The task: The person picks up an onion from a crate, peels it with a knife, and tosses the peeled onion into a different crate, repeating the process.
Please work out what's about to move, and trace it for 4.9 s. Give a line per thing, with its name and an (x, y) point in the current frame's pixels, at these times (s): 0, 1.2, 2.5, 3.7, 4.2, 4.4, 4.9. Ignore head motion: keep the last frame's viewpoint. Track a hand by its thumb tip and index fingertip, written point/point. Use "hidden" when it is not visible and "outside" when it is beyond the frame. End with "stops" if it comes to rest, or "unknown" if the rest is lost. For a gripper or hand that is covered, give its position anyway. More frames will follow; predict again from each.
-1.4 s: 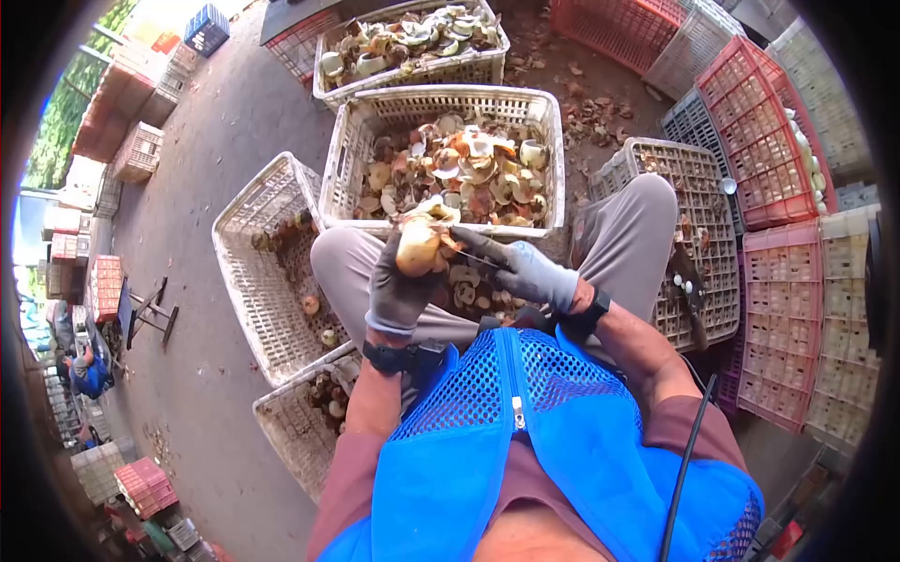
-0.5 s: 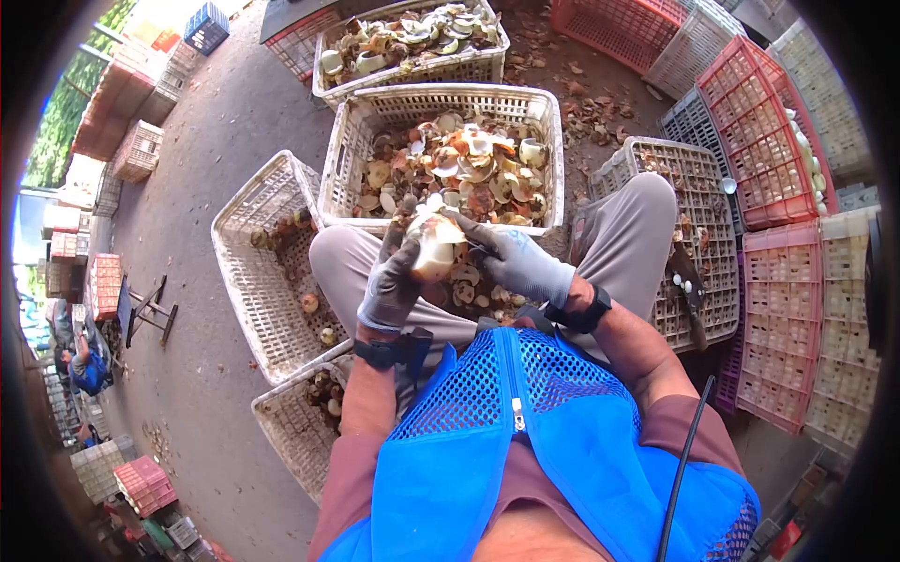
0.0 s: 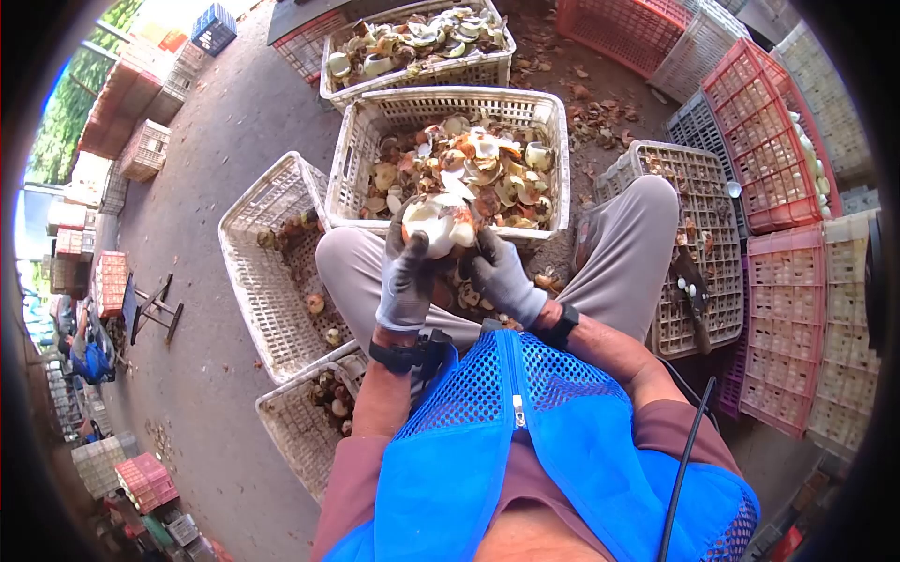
curved peeling knife: hidden (474, 228) (463, 227) (456, 225) (499, 203) (519, 193) (483, 185)
pale yellow onion: (430, 228) (430, 236) (413, 230) (421, 226) (427, 224) (494, 223) (837, 138)
left hand: (421, 235)/(424, 202) (419, 234)/(439, 189) (409, 237)/(416, 198) (427, 240)/(415, 192) (430, 241)/(424, 207) (471, 257)/(463, 205) (327, 250)/(331, 225)
right hand: (469, 253)/(459, 216) (507, 247)/(465, 202) (482, 243)/(457, 193) (460, 220)/(444, 182) (442, 232)/(440, 230) (509, 211)/(491, 211) (829, 144)/(834, 158)

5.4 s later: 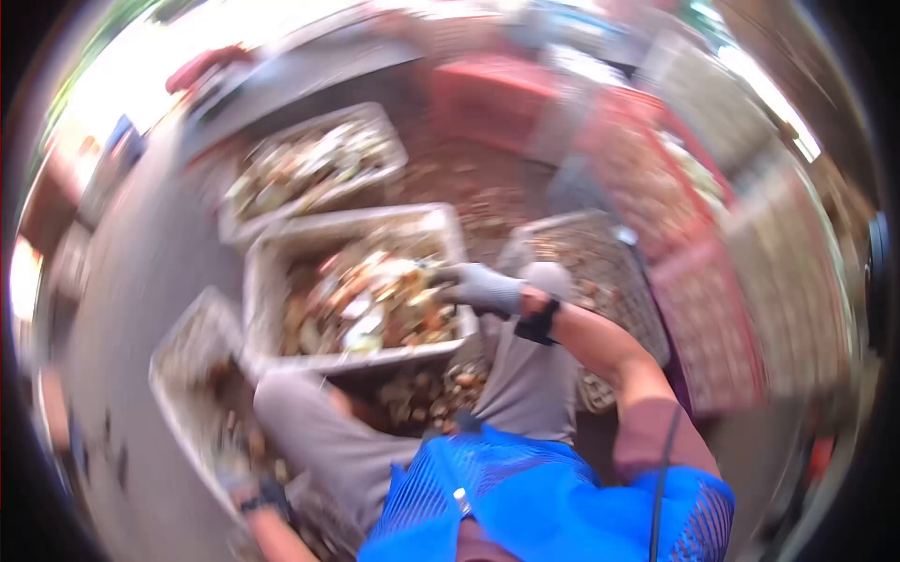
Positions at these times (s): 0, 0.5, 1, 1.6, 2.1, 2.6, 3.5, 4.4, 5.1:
curved peeling knife: (364, 320) (346, 316) (351, 320) (352, 323) (246, 375) (322, 375) (357, 355) (379, 316) (350, 397)
orange-brown onion: hidden (241, 385) (242, 379) (193, 377) (210, 392) (289, 389) (328, 371) (345, 355) (346, 385)
left hand: (253, 447)/(240, 422) (223, 449)/(226, 444) (254, 390)/(238, 376) (193, 383)/(202, 367) (211, 399)/(222, 365) (299, 397)/(277, 363) (324, 382)/(320, 346) (363, 377)/(314, 329) (376, 398)/(334, 354)
right hand: (440, 298)/(430, 290) (348, 339)/(348, 335) (349, 342)/(351, 340) (351, 342)/(351, 338) (271, 383)/(227, 334) (328, 394)/(312, 325) (342, 364)/(327, 338) (366, 347)/(345, 333) (377, 399)/(351, 338)

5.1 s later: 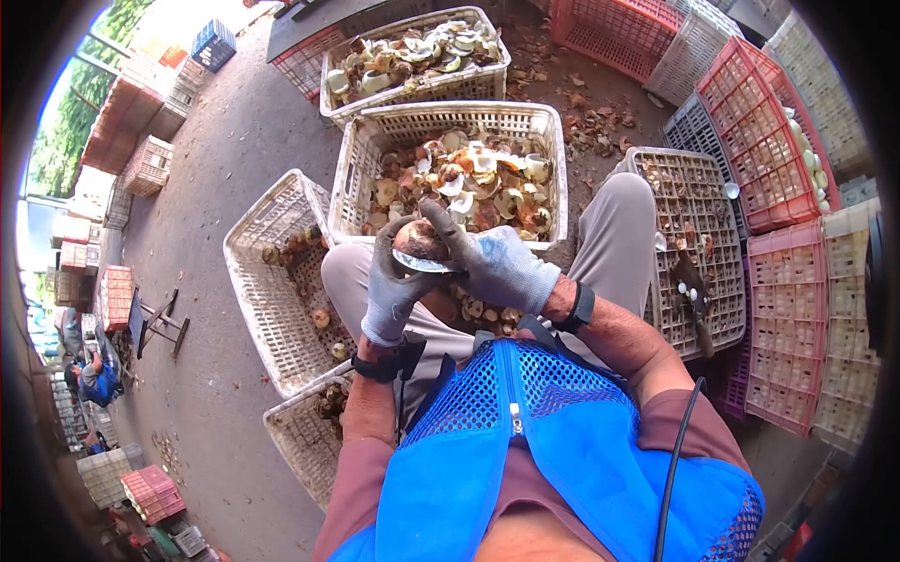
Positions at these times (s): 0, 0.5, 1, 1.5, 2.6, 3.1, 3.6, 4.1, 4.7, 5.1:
curved peeling knife: (423, 264) (456, 270) (447, 295) hidden hidden (458, 244) (459, 252) (459, 260) (463, 246) (468, 238)
orange-brown onion: (420, 246) (440, 258) (434, 278) (450, 291) (425, 241) (442, 236) (422, 225) (421, 228) (427, 228) (422, 239)
left hand: (451, 271)/(416, 218) (449, 282)/(438, 234) (452, 306)/(438, 251) (451, 310)/(457, 266) (443, 266)/(412, 222) (496, 248)/(476, 197) (427, 236)/(432, 200) (396, 250)/(428, 214) (419, 249)/(415, 209) (409, 259)/(416, 217)
right hand: (451, 274)/(437, 200) (462, 271)/(446, 208) (456, 273)/(433, 225) (462, 259)/(434, 221) (472, 242)/(463, 211) (484, 268)/(478, 198) (488, 279)/(470, 217) (478, 264)/(464, 202) (460, 256)/(445, 200) (476, 278)/(444, 235)

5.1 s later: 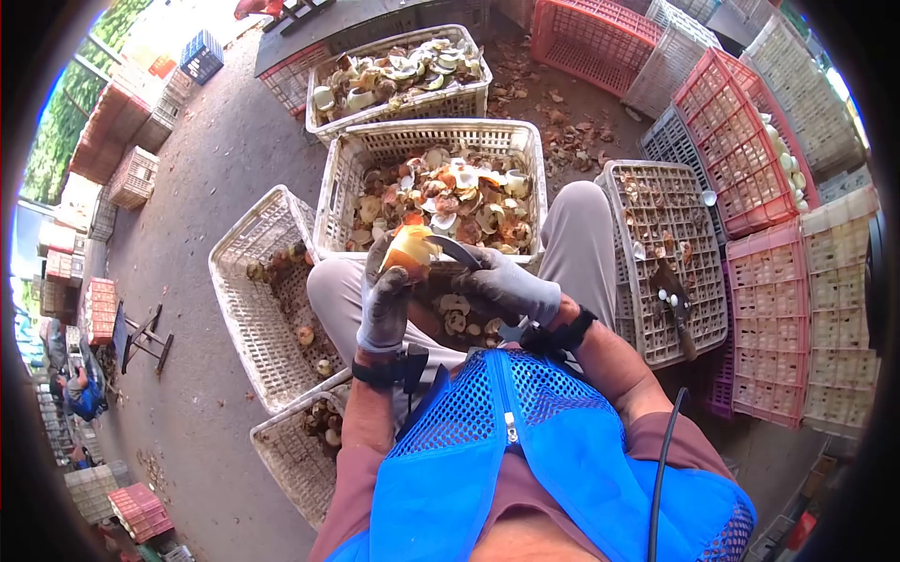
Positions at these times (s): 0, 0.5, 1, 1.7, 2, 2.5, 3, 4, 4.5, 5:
curved peeling knife: (453, 250) (457, 268) (462, 261) (463, 279) (475, 276) hidden hidden hidden hidden hidden
orange-brown onion: (409, 251) (422, 251) (435, 252) (424, 267) (420, 271) (409, 267) (415, 271) (423, 271) stops
left hand: (398, 271)/(402, 231) (423, 269)/(411, 233) (439, 275)/(421, 235) (422, 284)/(412, 241) (436, 293)/(412, 241) (431, 277)/(398, 243) (427, 285)/(412, 238) (432, 273)/(426, 249) (445, 272)/(431, 227) (410, 261)/(425, 243)
right hand: (461, 289)/(430, 248) (472, 276)/(456, 226) (473, 274)/(455, 226) (459, 291)/(446, 236) (465, 283)/(453, 258) (447, 288)/(441, 242) (451, 261)/(442, 263) (445, 277)/(449, 266) (450, 247)/(453, 234) (448, 236)/(449, 222)

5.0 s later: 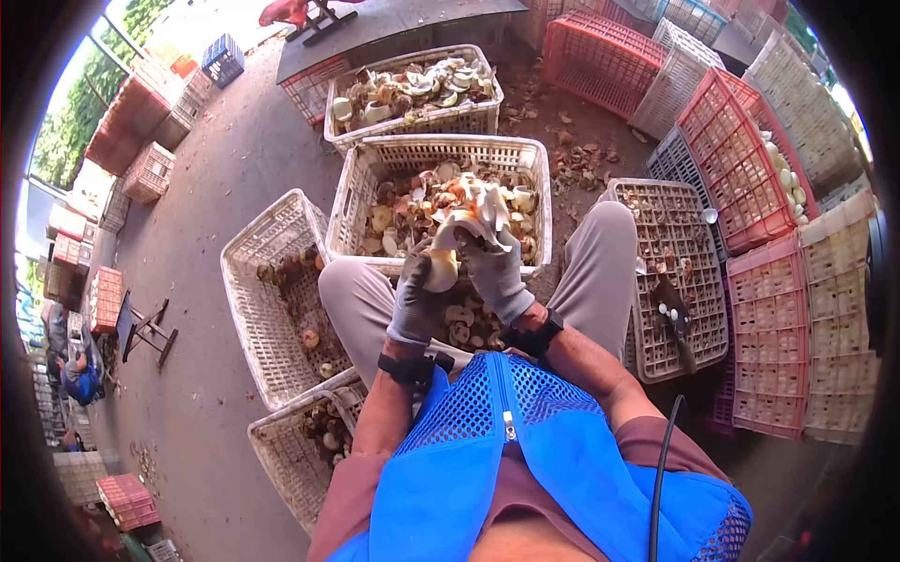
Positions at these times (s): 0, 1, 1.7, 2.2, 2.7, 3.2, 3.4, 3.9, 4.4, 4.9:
curved peeling knife: hidden hidden (452, 271) hidden hidden hidden (792, 124) (628, 135) (467, 208) (418, 233)
orange-brown onion: (437, 268) (421, 259) (426, 262) (393, 266) (429, 268) (675, 179) (783, 112) hidden hidden hidden
left hand: (419, 258)/(434, 245) (425, 266)/(420, 237) (438, 274)/(426, 240) (366, 271)/(398, 242) (402, 264)/(424, 252) (454, 276)/(458, 249) (423, 276)/(431, 260) (315, 273)/(324, 255) (257, 341)/(265, 335) (285, 307)/(291, 309)
right hand: (456, 236)/(457, 224) (481, 188)/(476, 166) (469, 278)/(447, 239) (462, 222)/(461, 164) (443, 262)/(442, 257) (690, 179)/(670, 173) (779, 109)/(775, 114) (611, 142)/(601, 139) (453, 225)/(452, 220) (425, 249)/(416, 224)

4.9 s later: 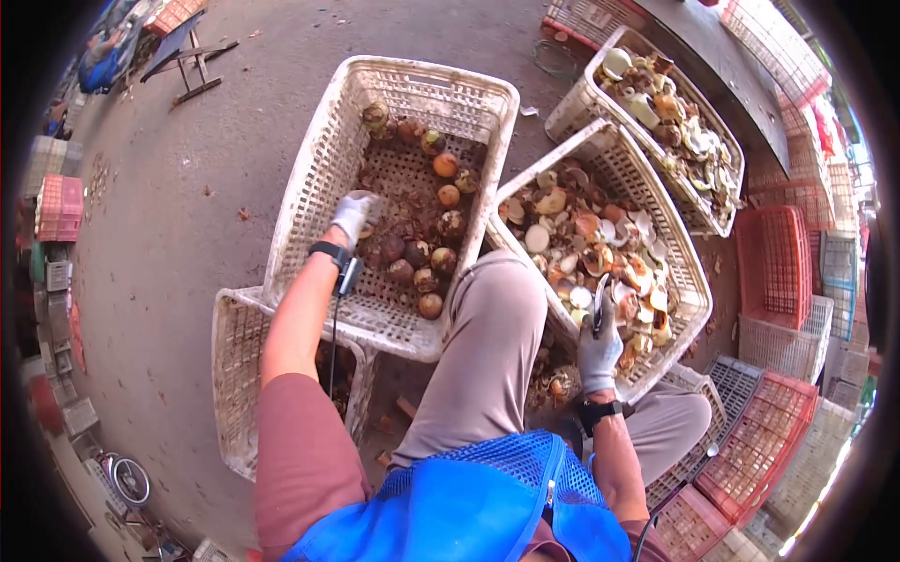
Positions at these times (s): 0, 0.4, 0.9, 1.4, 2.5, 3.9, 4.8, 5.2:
curved peeling knife: (599, 302) (594, 296) (594, 308) (593, 308) (595, 312) (636, 421) (612, 434) hidden
reddish-brown onion: (409, 131) (409, 131) (409, 131) (409, 131) (414, 179) (637, 403) (612, 438) (619, 431)
dirty greenish-brown onion: (375, 115) (375, 115) (375, 115) (382, 174) (416, 218) hidden hidden hidden
dark reddish onion: (388, 133) (388, 133) (388, 133) (385, 148) (388, 203) hidden hidden hidden
left hand: (376, 195)/(378, 198) (403, 187)/(392, 177) (425, 228)/(432, 211) (387, 154)/(382, 149) (412, 165)/(406, 156) (635, 451)/(657, 382) (620, 473)/(633, 424) (622, 469)/(638, 413)
right hand: (588, 320)/(607, 294) (586, 317)/(598, 293) (583, 317)/(597, 296) (585, 318)/(598, 300) (584, 319)/(597, 303) (628, 432)/(694, 395) (619, 437)/(657, 413) (650, 401)/(682, 380)

